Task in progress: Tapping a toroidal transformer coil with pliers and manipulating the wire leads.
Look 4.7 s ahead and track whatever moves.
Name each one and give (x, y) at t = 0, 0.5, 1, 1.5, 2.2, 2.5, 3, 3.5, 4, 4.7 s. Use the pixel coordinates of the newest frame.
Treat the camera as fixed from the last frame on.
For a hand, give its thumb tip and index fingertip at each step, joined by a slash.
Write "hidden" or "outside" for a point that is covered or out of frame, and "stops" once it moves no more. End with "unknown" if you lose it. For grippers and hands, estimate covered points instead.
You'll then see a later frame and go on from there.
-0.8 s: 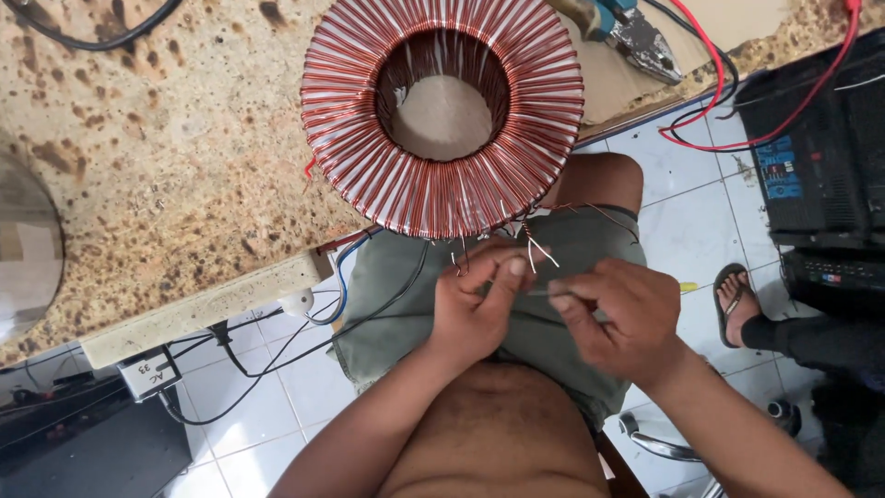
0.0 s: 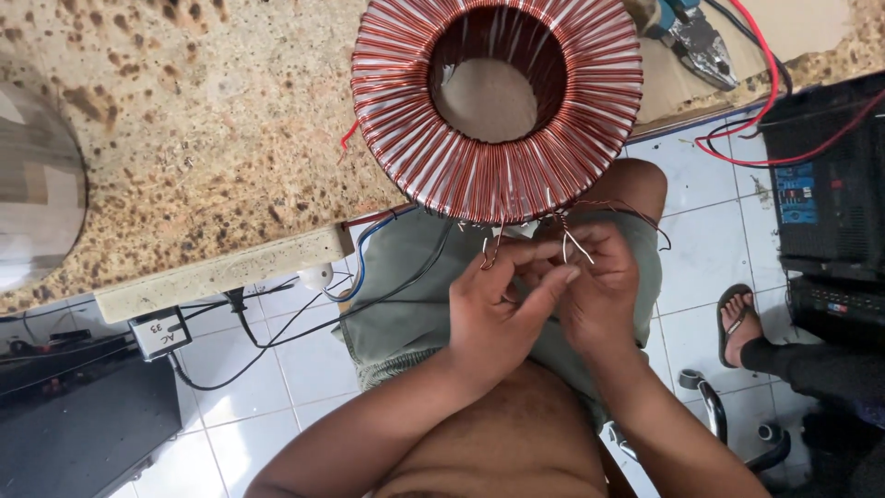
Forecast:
thin cutter with yellow-green handle: (512, 295) (414, 292) (536, 303) (747, 321) (721, 271) (665, 243) (605, 285) (562, 315) (530, 337) (538, 358)
left hand: (579, 267)/(559, 244) (584, 263)/(570, 270) (555, 283)/(568, 277) (577, 269)/(585, 287) (542, 253)/(582, 243) (549, 234)/(588, 216) (549, 230)/(587, 221) (562, 220)/(579, 226) (572, 226)/(582, 214) (562, 254)/(564, 229)
right hand: (561, 249)/(571, 242) (552, 250)/(556, 242) (585, 277)/(589, 276) (606, 276)/(609, 258) (590, 279)/(567, 246) (559, 241)/(542, 244) (595, 325)/(592, 287) (574, 261)/(600, 219) (571, 266)/(614, 212) (600, 301)/(607, 277)

